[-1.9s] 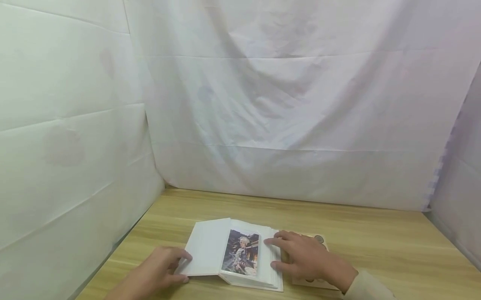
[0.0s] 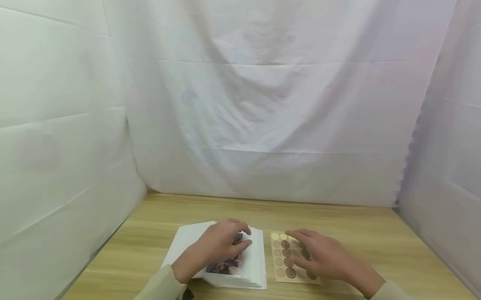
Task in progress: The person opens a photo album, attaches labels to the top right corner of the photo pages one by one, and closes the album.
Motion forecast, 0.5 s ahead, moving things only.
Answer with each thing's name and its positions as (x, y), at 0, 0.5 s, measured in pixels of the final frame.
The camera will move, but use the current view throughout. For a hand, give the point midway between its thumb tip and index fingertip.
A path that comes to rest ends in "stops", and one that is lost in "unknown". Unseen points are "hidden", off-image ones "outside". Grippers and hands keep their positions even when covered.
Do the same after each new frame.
left hand: (251, 241) (270, 246)
right hand: (289, 247) (304, 251)

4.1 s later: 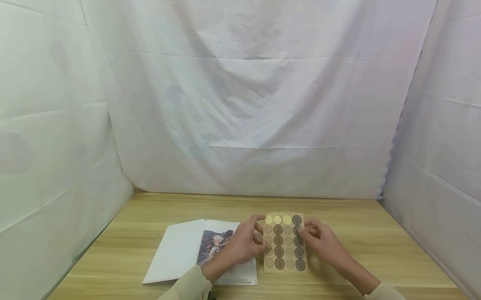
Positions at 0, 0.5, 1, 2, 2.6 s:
dark round label sticker: (297, 220) (295, 220) (293, 222) (292, 223) (289, 226)
left hand: (269, 235) (271, 225) (287, 228) stops

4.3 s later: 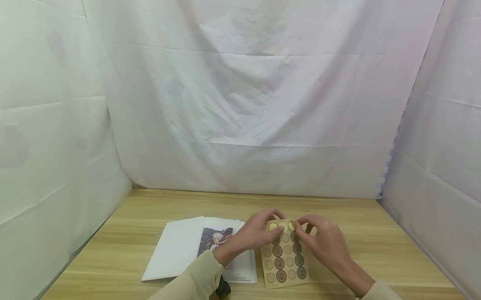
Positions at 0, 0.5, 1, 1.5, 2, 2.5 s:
dark round label sticker: (292, 223) (298, 221) (305, 220) (304, 224) (304, 225) (296, 222)
left hand: (287, 226) (287, 226) (286, 226) (284, 233) (282, 243) (276, 236)
right hand: (298, 227) (305, 224) (310, 223) (308, 226) (308, 228) (300, 225)

